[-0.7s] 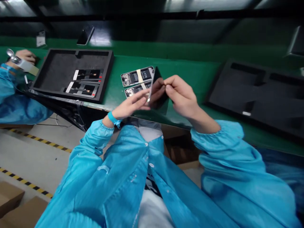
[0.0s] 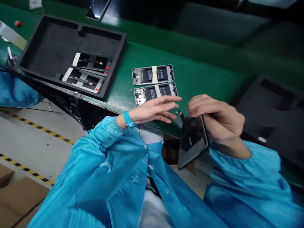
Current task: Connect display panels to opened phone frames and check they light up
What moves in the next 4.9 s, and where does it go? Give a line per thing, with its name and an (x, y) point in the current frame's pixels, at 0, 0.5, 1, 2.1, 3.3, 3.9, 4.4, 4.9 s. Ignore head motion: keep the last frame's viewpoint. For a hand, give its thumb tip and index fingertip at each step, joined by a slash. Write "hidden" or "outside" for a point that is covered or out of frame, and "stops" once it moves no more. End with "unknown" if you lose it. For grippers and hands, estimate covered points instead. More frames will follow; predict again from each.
black display panel: (193, 141) (191, 96) (166, 86) (186, 98) (192, 91) stops
opened phone frame with taped battery: (156, 94) (156, 94) (156, 94) (150, 104) (157, 111) stops
opened phone frame with taped battery: (153, 75) (153, 75) (153, 75) (153, 75) (156, 89) (154, 92) (154, 91) (154, 89)
left hand: (179, 106)/(182, 105) (163, 88)/(159, 86) (152, 84)/(147, 83) (143, 115)/(143, 95) (145, 100)/(145, 81) (144, 103)/(147, 84) (143, 104)/(146, 90) (145, 105)/(146, 89)
right hand: (198, 117)/(190, 119) (196, 87)/(192, 86) (161, 90)/(161, 82) (149, 105)/(147, 104) (158, 81)/(155, 81) (150, 92)/(146, 92) (148, 92)/(144, 92) (147, 92)/(144, 92)

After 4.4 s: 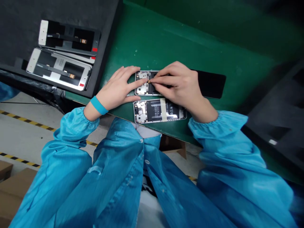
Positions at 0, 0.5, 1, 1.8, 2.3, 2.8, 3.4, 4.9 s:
left hand: (142, 100)/(147, 80) (145, 101)/(147, 79) (143, 99)/(143, 68) (145, 99)/(144, 72) (143, 98)/(146, 71) (141, 98)/(145, 70) (142, 99)/(147, 71) (169, 92)/(196, 59)
right hand: (150, 84)/(144, 83) (148, 84)/(144, 83) (148, 83)/(143, 80) (148, 85)/(144, 81) (149, 86)/(142, 83) (151, 82)/(141, 75) (147, 89)/(140, 81) (190, 92)/(215, 51)

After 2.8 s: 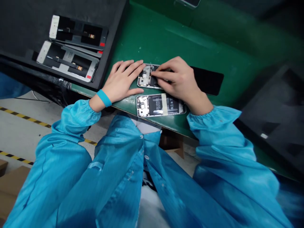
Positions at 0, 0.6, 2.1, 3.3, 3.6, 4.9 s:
black display panel: (203, 80) (203, 80) (198, 77) (202, 79) (191, 78) (190, 75)
opened phone frame with taped battery: (160, 77) (159, 77) (161, 74) (161, 74) (161, 74) (155, 71)
left hand: (144, 93)/(148, 67) (144, 94)/(150, 68) (171, 88)/(196, 58) (175, 90)/(212, 39) (171, 90)/(197, 47) (148, 63)/(144, 66)
right hand: (153, 78)/(145, 72) (150, 84)/(143, 77) (190, 89)/(213, 51) (194, 97)/(200, 74) (181, 97)/(201, 61) (182, 89)/(196, 56)

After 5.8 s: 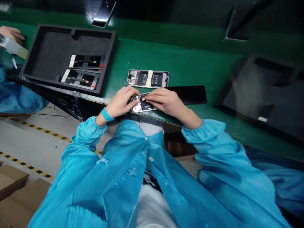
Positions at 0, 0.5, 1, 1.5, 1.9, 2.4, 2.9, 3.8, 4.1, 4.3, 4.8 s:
black display panel: (186, 95) (186, 95) (186, 95) (186, 95) (184, 96) (180, 96) (181, 97) (180, 100) (177, 101) stops
left hand: (139, 103)/(139, 97) (140, 117)/(139, 100) (139, 117)/(143, 101) (139, 117)/(142, 102) (138, 119)/(141, 98) (146, 108)/(154, 91) (165, 106)/(176, 85) (157, 105)/(170, 87) (157, 105)/(170, 88) (156, 107)/(167, 88) (144, 108)/(151, 90)
right hand: (146, 102)/(142, 100) (146, 106)/(139, 103) (145, 106)/(139, 103) (145, 106)/(139, 104) (157, 107)/(154, 90) (180, 110)/(180, 84) (179, 110)/(191, 77) (196, 115)/(239, 77) (194, 114)/(221, 80) (191, 114)/(203, 85) (182, 112)/(184, 84)

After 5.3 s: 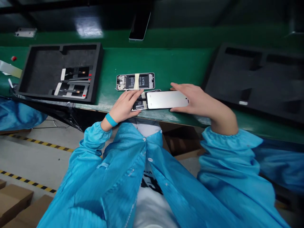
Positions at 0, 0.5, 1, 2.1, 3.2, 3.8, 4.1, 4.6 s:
black display panel: (167, 99) (167, 100) (166, 99) (155, 93) hidden hidden hidden hidden
opened phone frame with taped battery: (142, 101) (142, 102) (141, 102) (135, 104) (148, 101) (142, 94) (141, 95) (145, 92)
opened phone frame with taped battery: (136, 82) (136, 82) (136, 82) (136, 82) (136, 82) (136, 82) (138, 73) (141, 71)
left hand: (138, 110)/(143, 91) (137, 109)/(144, 94) (137, 109)/(145, 94) (140, 94)/(141, 75) (136, 106)/(140, 91) (133, 98)/(132, 78) (122, 81)/(129, 60) (127, 80)/(133, 60)
right hand: (169, 109)/(167, 84) (169, 109)/(167, 85) (168, 110)/(166, 86) (163, 95)/(152, 99) (231, 106)/(235, 100) (161, 107)/(171, 85) (143, 106)/(155, 71) (149, 102)/(156, 76)

